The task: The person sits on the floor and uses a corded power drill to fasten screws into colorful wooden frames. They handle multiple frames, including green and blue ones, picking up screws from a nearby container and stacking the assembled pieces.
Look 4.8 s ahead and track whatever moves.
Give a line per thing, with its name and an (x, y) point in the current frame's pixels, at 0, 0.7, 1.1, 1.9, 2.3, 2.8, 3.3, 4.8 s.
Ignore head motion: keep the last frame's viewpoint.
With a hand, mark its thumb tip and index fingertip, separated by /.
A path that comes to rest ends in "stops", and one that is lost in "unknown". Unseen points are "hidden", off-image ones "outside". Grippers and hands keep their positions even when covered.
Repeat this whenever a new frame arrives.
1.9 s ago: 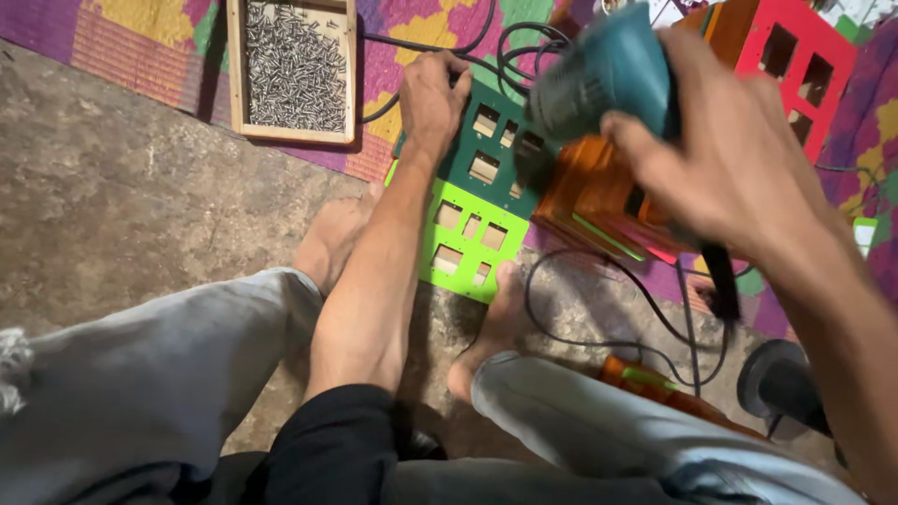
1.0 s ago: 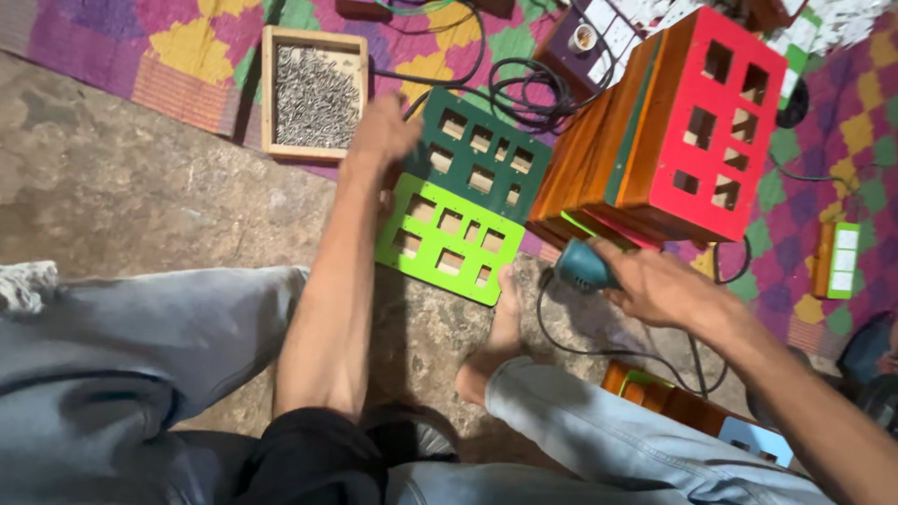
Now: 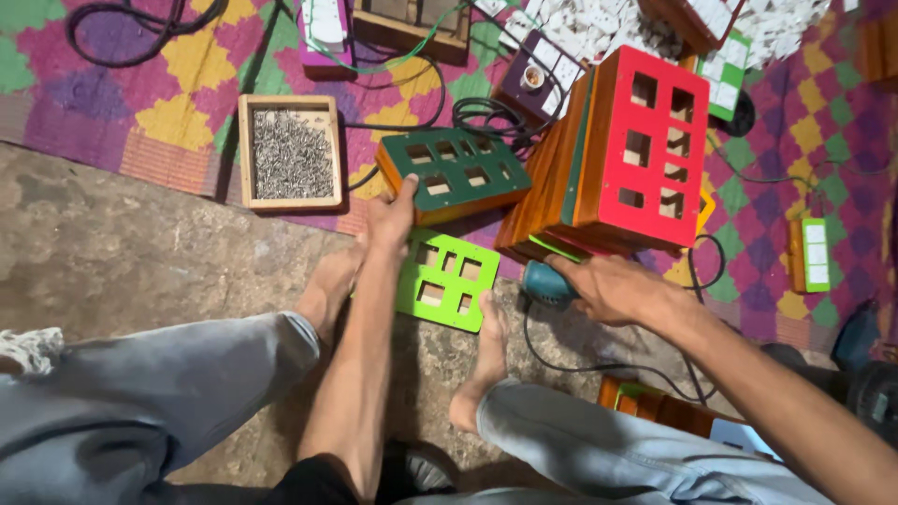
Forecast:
wooden frame with dark green faceplate: (453, 170) (475, 174) (482, 173) (489, 169) stops
wooden frame with lime green faceplate: (436, 278) (436, 278) (436, 278) (436, 278) (423, 298) (440, 264) (441, 215) (500, 146)
left hand: (409, 173)/(412, 184) (478, 219)/(452, 222) (496, 221)/(462, 225) (434, 223)/(430, 214) (393, 265)/(381, 240) (394, 238)/(386, 231) (386, 212)/(383, 212) (462, 164)/(461, 168)

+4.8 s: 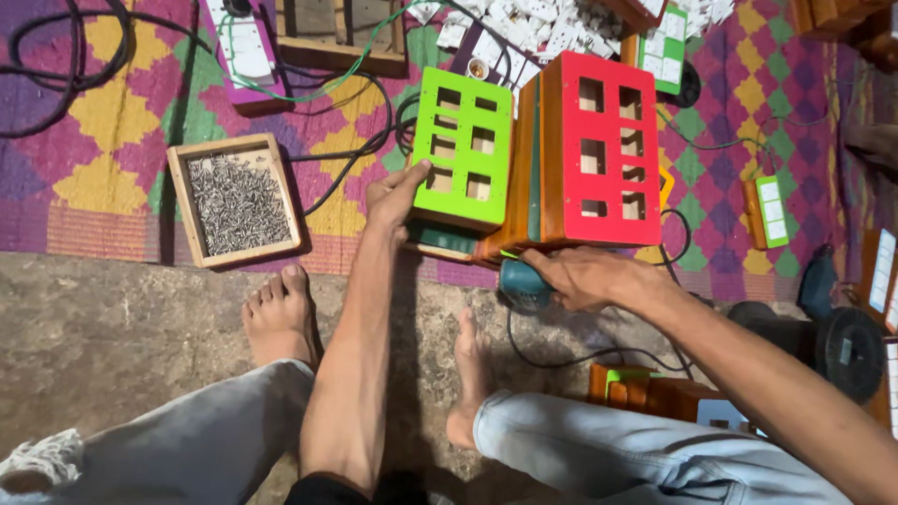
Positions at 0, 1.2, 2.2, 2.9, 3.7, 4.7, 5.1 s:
teal corded power drill: (523, 282) (503, 285) (448, 308) (448, 308) (448, 308) (448, 308) (421, 256)
wooden frame with lime green faceplate: (460, 147) (453, 161) (441, 181) (416, 171) (443, 169) (441, 151) (441, 151)
wooden frame with light blue faceplate: (725, 417) (725, 417) (725, 417) (725, 417) (710, 414) (357, 326) (328, 333)
left hand: (425, 169)/(426, 172) (441, 198)/(421, 168) (411, 107)/(372, 82) (416, 93)/(378, 74) (424, 164)/(419, 128) (310, 280)/(325, 255) (267, 308)/(288, 273)
right hand: (557, 299)/(527, 247) (510, 327)/(508, 273) (435, 224)/(429, 201) (414, 245)/(408, 218) (654, 480)/(661, 461) (433, 277)/(440, 284) (390, 285)/(409, 234)

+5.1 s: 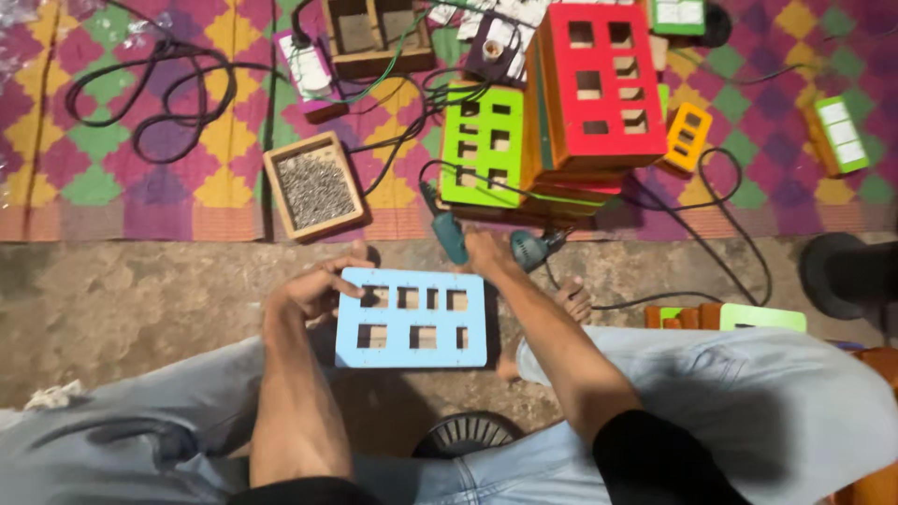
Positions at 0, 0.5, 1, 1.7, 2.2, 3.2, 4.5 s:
teal corded power drill: (484, 247) (550, 263) (646, 271) (733, 236) (728, 221) (710, 221) (696, 230)
wooden frame with lime green faceplate: (483, 144) (483, 144) (455, 144) (464, 152) (464, 152) (464, 152) (454, 129)
wooden frame with light blue faceplate: (411, 318) (439, 321) (419, 294) stops
left hand: (361, 298)/(375, 271) (397, 300)/(407, 283) (438, 187)/(417, 161) (417, 98)/(427, 85) (416, 62)/(418, 58) (427, 57)/(411, 89) (463, 136)/(456, 118)
right hand: (460, 275)/(472, 230) (563, 283)/(547, 263) (708, 286)/(684, 258) (802, 186)/(780, 178) (764, 222)/(777, 186) (743, 217)/(752, 181) (717, 185)/(718, 174)

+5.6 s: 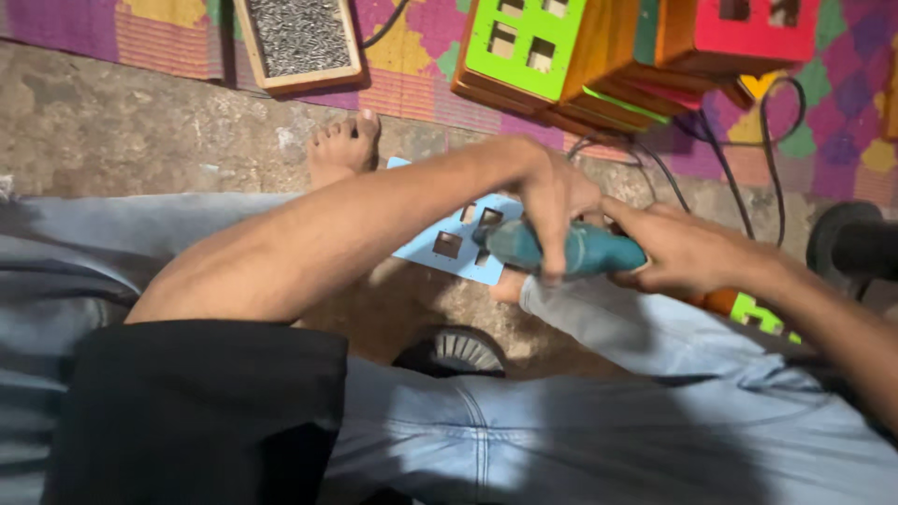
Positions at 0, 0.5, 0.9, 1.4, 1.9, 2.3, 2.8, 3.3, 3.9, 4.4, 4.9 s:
teal corded power drill: (568, 250) (599, 177) (591, 167) (603, 150) (599, 151) (599, 150) (588, 152) (593, 150) (596, 148) (604, 135) (587, 154)
wooden frame with light blue faceplate: (452, 224) (437, 209) (445, 176) (453, 178) (452, 176) (452, 177) (455, 177) (454, 177) (456, 176) (459, 172) (455, 184)
left hand: (544, 278)/(584, 258) (452, 241)/(492, 178) (446, 239)/(485, 139) (496, 161)/(504, 145) (495, 156)/(507, 148) (495, 158)/(507, 148) (496, 156)/(508, 146) (499, 158)/(508, 148) (500, 158)/(510, 148) (501, 152)/(512, 142) (501, 158)/(504, 136)
right hand: (618, 278)/(602, 214) (627, 231)/(623, 195) (616, 216)/(608, 166) (619, 203)/(618, 153) (620, 203)/(623, 148) (622, 201)/(616, 147) (595, 194)/(609, 147) (616, 198)/(623, 142) (614, 196)/(625, 147) (615, 181)/(650, 175) (592, 196)/(612, 153)

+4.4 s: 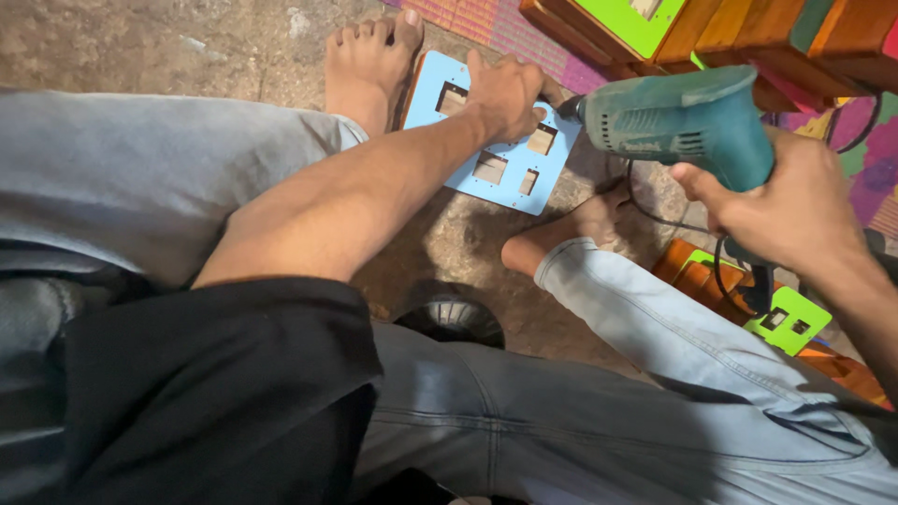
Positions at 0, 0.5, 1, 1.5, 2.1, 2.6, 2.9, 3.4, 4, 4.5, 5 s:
teal corded power drill: (681, 122) (665, 142) (653, 162) (652, 150) (653, 159) (653, 149) (651, 148) (648, 143) (653, 135) (655, 129) (643, 132)
wooden frame with light blue faceplate: (491, 133) (483, 146) (476, 176) (473, 166) (475, 163) (472, 160) (474, 155) (479, 151) (481, 148) stops
left hand: (541, 119)/(555, 109) (540, 125)/(547, 99) (544, 148)/(541, 140) (527, 137)/(537, 136) (530, 138)/(541, 140) (530, 135)/(538, 136) (531, 131)/(537, 130) (530, 120)/(541, 122) (532, 119)/(546, 117) (534, 115)/(546, 114) (533, 114)/(541, 112)
right hand: (682, 178)/(719, 177) (662, 192)/(692, 145) (668, 216)/(688, 173) (676, 210)/(688, 201) (663, 213)/(691, 217) (672, 208)/(695, 211) (666, 207)/(694, 215) (661, 201)/(686, 201) (666, 197)/(688, 196) (671, 187)/(705, 179) (663, 191)/(698, 173)

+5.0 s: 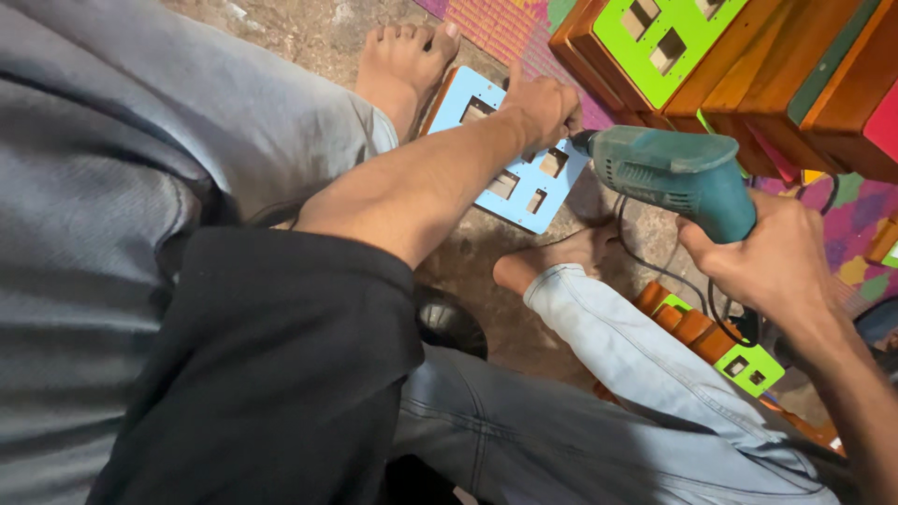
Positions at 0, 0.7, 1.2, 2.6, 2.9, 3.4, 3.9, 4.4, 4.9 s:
teal corded power drill: (678, 171) (678, 179) (633, 221) (641, 216) (643, 213) (662, 201) (579, 172) (571, 170) (540, 169)
wooden frame with light blue faceplate: (505, 150) (497, 144) (506, 126) (508, 103) (503, 105) (498, 112) (507, 110) (515, 97) (519, 99)
left hand: (561, 133)/(568, 133) (563, 130)/(564, 118) (587, 102)/(590, 84) (514, 191)/(540, 175) (523, 192)/(533, 176) (539, 135)/(540, 126) (498, 33)/(499, 46) (452, 83)/(450, 78) (437, 126)/(445, 113)
right hand: (687, 229)/(717, 219) (694, 237)/(723, 229) (668, 276)/(684, 269) (660, 266)/(683, 256) (661, 264)/(685, 257) (689, 257)/(707, 247) (605, 230)/(616, 216) (599, 227)/(616, 211) (575, 224)/(590, 196)

